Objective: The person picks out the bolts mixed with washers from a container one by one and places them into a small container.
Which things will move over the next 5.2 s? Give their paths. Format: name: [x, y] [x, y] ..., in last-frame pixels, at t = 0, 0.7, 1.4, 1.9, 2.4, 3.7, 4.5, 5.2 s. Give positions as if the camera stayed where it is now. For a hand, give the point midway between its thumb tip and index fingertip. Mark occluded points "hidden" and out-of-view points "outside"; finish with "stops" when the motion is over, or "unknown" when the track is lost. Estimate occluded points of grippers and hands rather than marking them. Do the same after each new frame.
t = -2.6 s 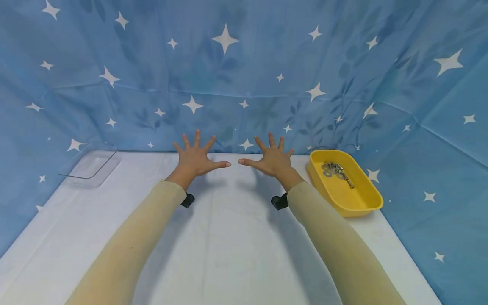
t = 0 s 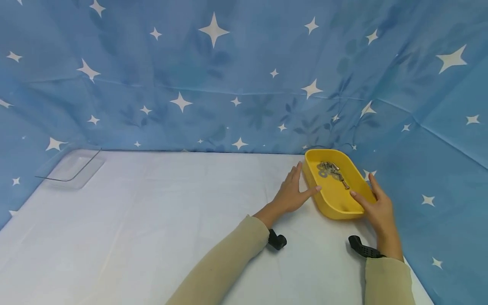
yellow plastic tub: [339, 183] [338, 183] [325, 181] [320, 181] [308, 181] [269, 180] [244, 178] [221, 175]
left hand: [314, 173] [321, 181] [309, 179] [302, 179] [290, 179] [248, 176] [222, 175] [201, 172]
right hand: [367, 182] [366, 185] [353, 182] [349, 181] [338, 182] [294, 185] [267, 186] [242, 183]

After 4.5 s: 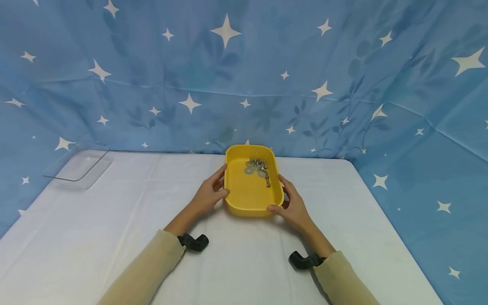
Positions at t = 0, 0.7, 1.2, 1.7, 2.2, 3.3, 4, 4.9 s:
yellow plastic tub: [253, 180] [229, 177] [225, 177] stops
left hand: [231, 177] [209, 174] [204, 174] [204, 174] [196, 159] [237, 166] [242, 175] [245, 178]
right hand: [276, 189] [251, 185] [253, 170] [252, 173] stops

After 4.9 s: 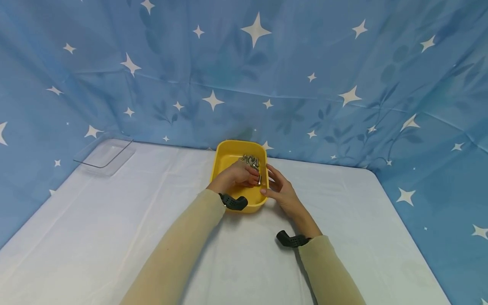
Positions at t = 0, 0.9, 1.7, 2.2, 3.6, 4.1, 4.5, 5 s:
silver bolt: [259, 180] hidden [257, 175] [242, 164] [161, 138] [138, 140] [122, 141] [119, 147]
left hand: [262, 179] [265, 181] [262, 174] [247, 163] [166, 136] [142, 137] [125, 139] [120, 146]

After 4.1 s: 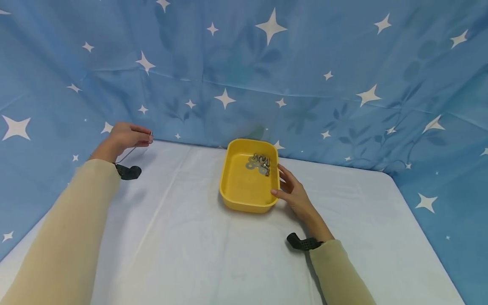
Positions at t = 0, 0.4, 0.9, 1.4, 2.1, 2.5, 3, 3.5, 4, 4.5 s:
small clear plastic container: [123, 152] [123, 152] [123, 152] [124, 153] [134, 154] [141, 155] [154, 158] [169, 161] [176, 162] [175, 162]
silver bolt: [151, 137] [136, 138] [133, 144] [137, 148] [150, 152] [158, 154] [169, 158] [181, 162] [188, 162] [185, 158]
left hand: [155, 134] [139, 136] [134, 143] [139, 146] [152, 150] [159, 153] [171, 157] [184, 161] [190, 162] [188, 159]

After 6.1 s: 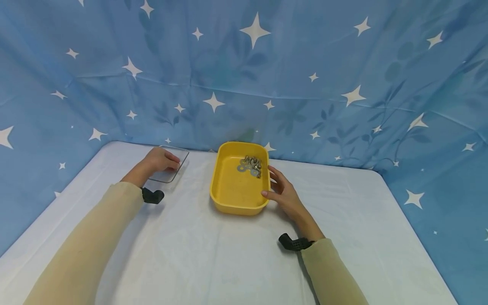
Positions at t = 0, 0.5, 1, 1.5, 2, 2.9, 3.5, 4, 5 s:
silver bolt: [259, 175] [259, 175] [259, 175] [259, 175] [259, 175] hidden hidden [262, 171] [234, 159]
left hand: [182, 164] [188, 150] [214, 151] [248, 162] [259, 169] [265, 175] [267, 177] [266, 171] [237, 159]

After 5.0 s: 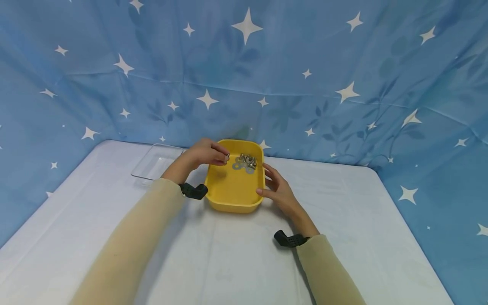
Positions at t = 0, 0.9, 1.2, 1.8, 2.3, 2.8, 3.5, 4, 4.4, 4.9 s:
silver bolt: [228, 157] [182, 150] [173, 151] [172, 160] hidden hidden [172, 167] stops
left hand: [232, 157] [186, 148] [177, 148] [175, 160] [177, 164] [176, 164] [182, 151] [214, 149] [242, 149] [256, 153]

